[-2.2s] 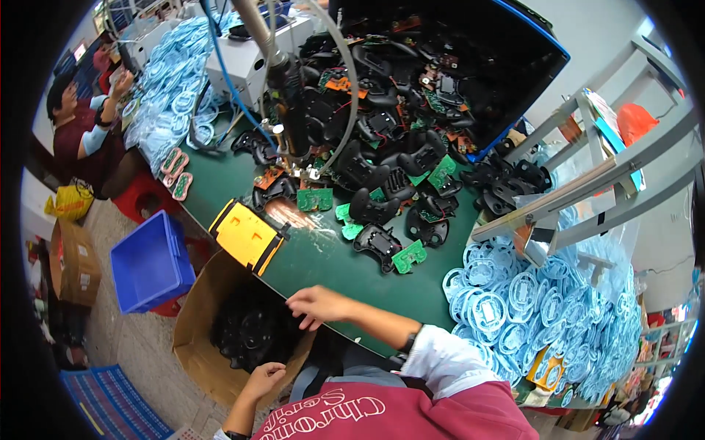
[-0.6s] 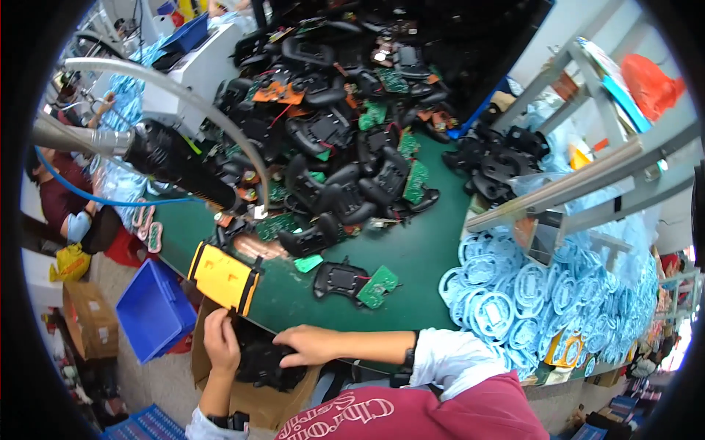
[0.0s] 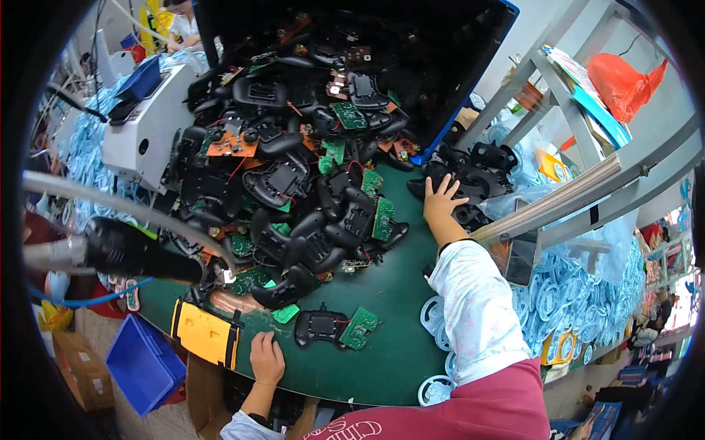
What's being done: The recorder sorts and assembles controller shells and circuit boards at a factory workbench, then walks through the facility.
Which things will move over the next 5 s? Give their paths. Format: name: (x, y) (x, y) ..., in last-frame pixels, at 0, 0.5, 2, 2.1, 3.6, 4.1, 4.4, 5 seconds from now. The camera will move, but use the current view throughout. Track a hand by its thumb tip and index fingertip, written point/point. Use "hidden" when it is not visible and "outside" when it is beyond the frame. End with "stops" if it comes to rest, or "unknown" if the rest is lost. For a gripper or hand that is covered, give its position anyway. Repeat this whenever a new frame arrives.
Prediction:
bunch of black controller shells: (436, 183) (447, 167) (422, 196) (417, 194) hidden hidden hidden hidden
bunch of black controller shells: hidden hidden hidden hidden (452, 149) (449, 132) (466, 135) (454, 155)
left hand: (276, 344)/(271, 334) (274, 346)/(275, 336) (259, 403)/(263, 396) (258, 404)/(262, 397) (284, 359)/(278, 343) (278, 365)/(271, 348) (279, 368)/(273, 353) (281, 362)/(278, 345)
right hand: (432, 198)/(431, 177) (442, 175)/(446, 171) (422, 218)/(415, 190) (421, 216)/(412, 189) (422, 135)/(446, 135) (440, 135)/(435, 130) (435, 128)/(435, 124) (436, 164)/(435, 161)

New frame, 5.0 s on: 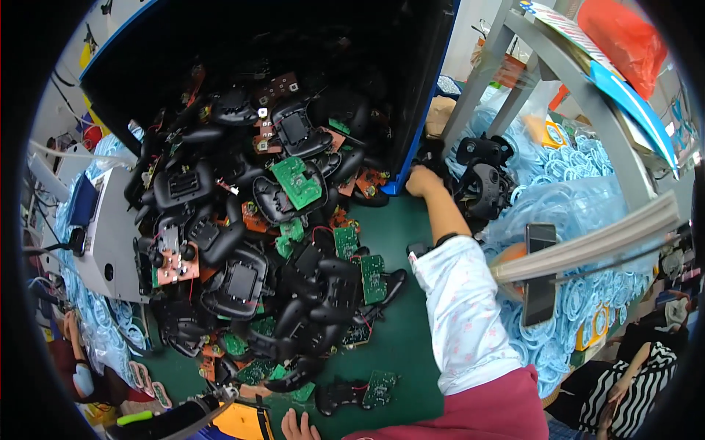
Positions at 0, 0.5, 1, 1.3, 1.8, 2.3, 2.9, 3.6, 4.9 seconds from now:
bunch of black controller shells: (431, 161) (439, 187) (424, 175) (424, 205) outside hidden hidden hidden hidden
bunch of black controller shells: (483, 192) (483, 192) (483, 192) (483, 192) (483, 192) (448, 225) (445, 204) outside hidden
left hand: (313, 426)/(304, 412) (314, 423)/(309, 410) (315, 421)/(309, 407) (281, 438)/(272, 430) unknown
right hand: (413, 179)/(411, 173) (416, 195)/(421, 155) (416, 187)/(423, 176) (424, 218)/(428, 193) outside (407, 236)/(411, 213) (433, 207)/(437, 192) outside (479, 152)/(487, 150)

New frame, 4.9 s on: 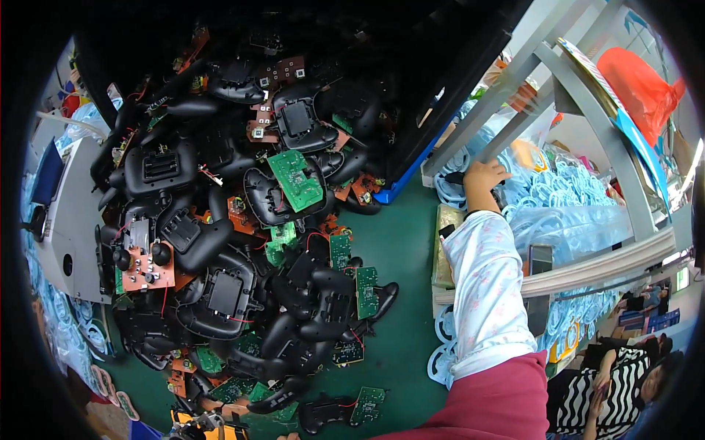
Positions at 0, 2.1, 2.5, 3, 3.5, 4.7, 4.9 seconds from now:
black controller shell: (485, 178) (300, 427) (299, 426) outside outside outside outside
black controller shell: hidden (477, 173) (457, 170) outside hidden hidden hidden
black controller shell: hidden hidden hidden (448, 198) (448, 198) outside outside
left hand: (296, 437)/(294, 433) (291, 432)/(281, 426) (289, 425)/(285, 421) outside outside outside outside
right hand: (477, 167)/(484, 166) (475, 174)/(487, 175) (464, 163)/(462, 162) outside (354, 347)/(346, 341) outside outside

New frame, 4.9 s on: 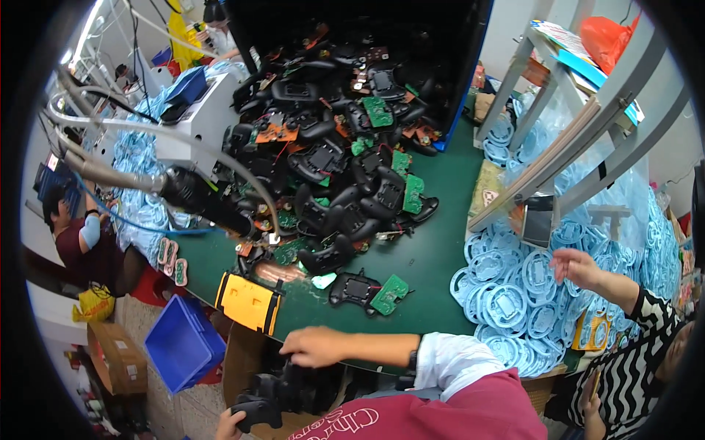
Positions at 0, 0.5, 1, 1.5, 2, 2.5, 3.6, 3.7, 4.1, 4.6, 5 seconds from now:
black controller shell with green board: (419, 201) (415, 198) (445, 188) (440, 241) (376, 42) hidden hidden hidden hidden hidden hidden
orange circuit board: hidden hidden hidden (380, 243) (380, 243) (392, 244) (398, 244) stops
heap of black controller shells with boards: (336, 223) (336, 223) (336, 223) (336, 223) (336, 223) (336, 223) (349, 190) (344, 187) (349, 212) stops
left hand: (242, 414)/(245, 406) (278, 406)/(274, 401) (278, 404)/(273, 400) (287, 403)/(284, 398) (292, 387)/(290, 381) (301, 404)/(300, 400) (298, 371)/(296, 363) (303, 382)/(301, 375) (324, 421)/(324, 420) (343, 427)/(343, 424) (334, 438)/(335, 435)
right hand: (298, 352)/(286, 342) (420, 195)/(423, 198) (459, 194)/(461, 192) (459, 233)/(458, 229) (413, 94)/(407, 92) (411, 263)/(412, 257) (355, 237)/(324, 211) (356, 232)/(327, 203) (370, 301)/(357, 271) (333, 212)/(318, 195) (376, 394)/(366, 385)

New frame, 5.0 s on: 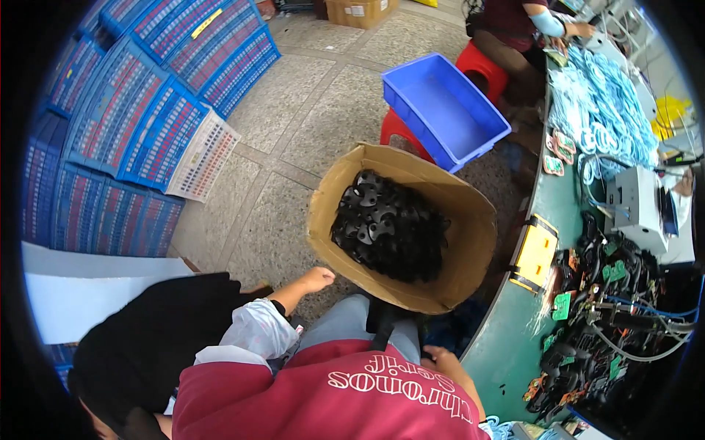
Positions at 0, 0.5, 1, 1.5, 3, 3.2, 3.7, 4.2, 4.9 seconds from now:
large cardboard box: (401, 228) (401, 228) (401, 228) (401, 228) (401, 228) (401, 228) (401, 228) (401, 228) (375, 289)
left hand: (333, 280)/(333, 278) (298, 324)/(299, 325) (318, 340)/(320, 339) (326, 330)/(327, 325) (336, 366)/(338, 365) (337, 366)/(339, 365) (328, 366)/(329, 368) (269, 342)/(270, 340) (269, 310)/(269, 308)
right hand: (423, 364)/(427, 349) (423, 311)/(424, 298) (435, 305)/(434, 292) (444, 324)/(444, 311) (433, 362)/(436, 351) (432, 360)/(436, 350) (424, 349)/(425, 345) (364, 325)/(366, 325) (349, 312)/(345, 307)

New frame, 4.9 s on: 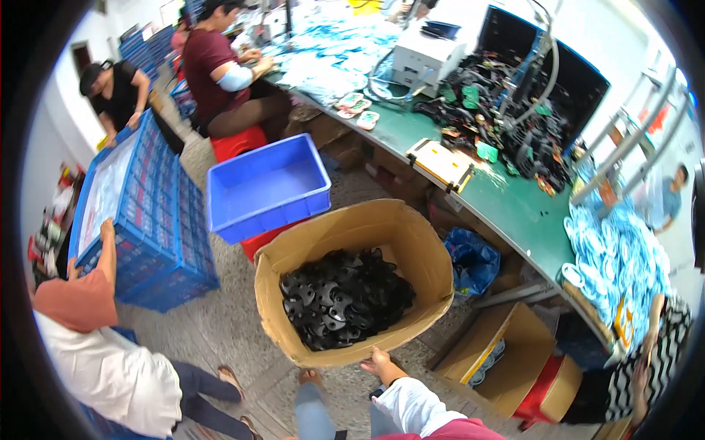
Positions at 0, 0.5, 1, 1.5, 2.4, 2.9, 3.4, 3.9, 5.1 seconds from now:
large cardboard box: (354, 284) (351, 306) (368, 382) outside (439, 435) hidden hidden hidden hidden
heap of black controller shells with boards: (531, 152) (531, 152) (531, 152) (531, 152) (531, 152) (531, 152) (531, 152) (531, 152) (517, 141)
left hand: (288, 427)/(289, 427) (216, 399)/(216, 397) (230, 400)/(231, 398) (232, 382)/(237, 381) (260, 289)/(259, 292) (364, 226)/(365, 226) (334, 249)/(333, 250) (393, 190)/(390, 197) (455, 133)/(438, 123)
right hand: (372, 344)/(367, 350) (360, 377)/(359, 374) outside/(373, 439) outside (395, 374)/(394, 372) (460, 309)/(457, 308) (493, 248)/(502, 237) (508, 225)/(515, 215) (504, 174)/(523, 155)

